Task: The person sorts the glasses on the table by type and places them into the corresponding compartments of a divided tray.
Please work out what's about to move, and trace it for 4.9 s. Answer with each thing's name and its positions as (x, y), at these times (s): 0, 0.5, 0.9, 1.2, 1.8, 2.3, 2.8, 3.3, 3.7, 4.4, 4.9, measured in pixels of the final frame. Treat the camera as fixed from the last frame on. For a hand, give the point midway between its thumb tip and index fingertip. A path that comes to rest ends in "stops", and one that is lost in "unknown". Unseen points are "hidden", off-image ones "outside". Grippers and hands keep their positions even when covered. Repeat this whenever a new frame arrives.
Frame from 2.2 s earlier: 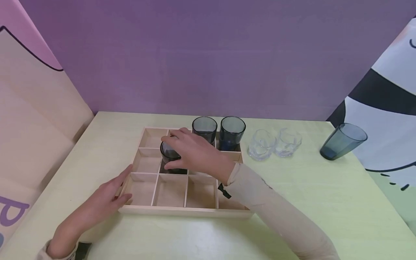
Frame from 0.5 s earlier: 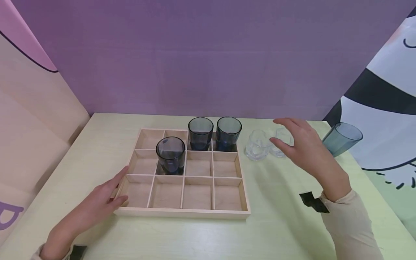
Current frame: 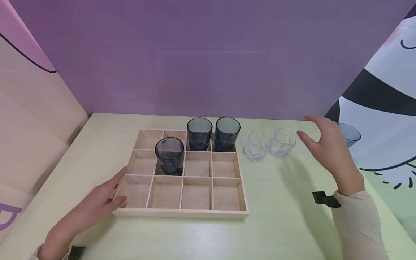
dark blue-gray glass tumbler: (345, 137) (345, 137) (345, 137) (336, 140) (335, 141) (335, 141) (334, 139) (331, 139) (326, 140) (315, 136) (303, 136)
right hand: (307, 125) (336, 125) (348, 126) (348, 128) (344, 129) (344, 130) (342, 127) (338, 128) (328, 129) (318, 127) (307, 129)

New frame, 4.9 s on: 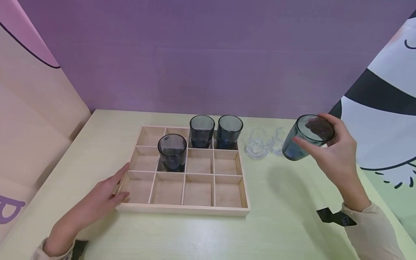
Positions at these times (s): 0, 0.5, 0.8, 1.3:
dark blue-gray glass tumbler: (307, 136) (294, 139) (282, 143) (261, 151)
right hand: (310, 128) (297, 133) (286, 137) (263, 145)

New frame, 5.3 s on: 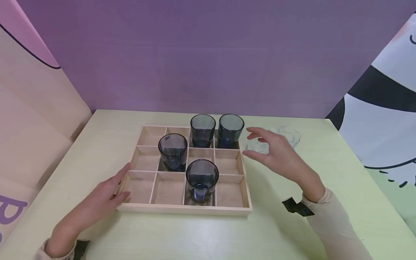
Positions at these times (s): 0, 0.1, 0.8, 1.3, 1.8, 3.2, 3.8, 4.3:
clear faceted glass: (288, 138) (288, 138) (288, 138) (288, 138) (286, 141) (287, 141) (290, 137) (294, 131)
right hand: (252, 140) (257, 137) (286, 131) (291, 135) (289, 134) (289, 137) (293, 132) (295, 127)

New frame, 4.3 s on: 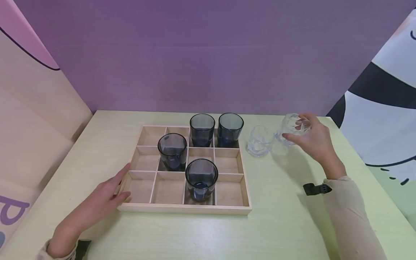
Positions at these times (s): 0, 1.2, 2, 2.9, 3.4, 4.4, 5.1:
clear faceted glass: (292, 129) (270, 131) (243, 144) (230, 155) (229, 159) stops
right hand: (295, 125) (271, 128) (246, 140) (234, 152) (232, 156) (234, 157) (253, 144)

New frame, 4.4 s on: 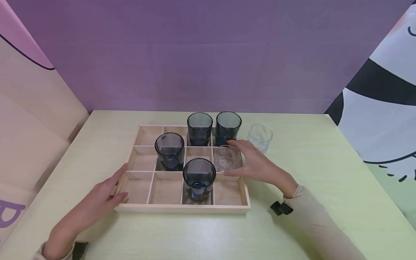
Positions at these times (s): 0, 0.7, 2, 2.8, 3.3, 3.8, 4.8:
right hand: (232, 156) (252, 143) (265, 135) (263, 133) (264, 135) (264, 135) (267, 132)

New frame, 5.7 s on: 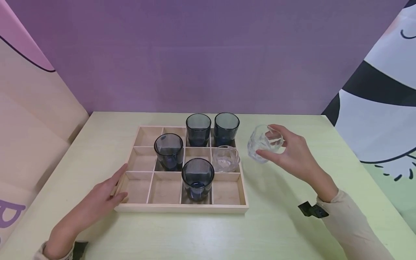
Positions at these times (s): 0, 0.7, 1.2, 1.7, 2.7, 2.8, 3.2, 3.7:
clear faceted glass: (265, 143) (262, 151) (252, 163) (242, 174) (230, 180) (230, 181) (229, 185) (229, 187)
right hand: (268, 139) (267, 149) (255, 159) (245, 169) (233, 174) (232, 176) (232, 180) (231, 184)

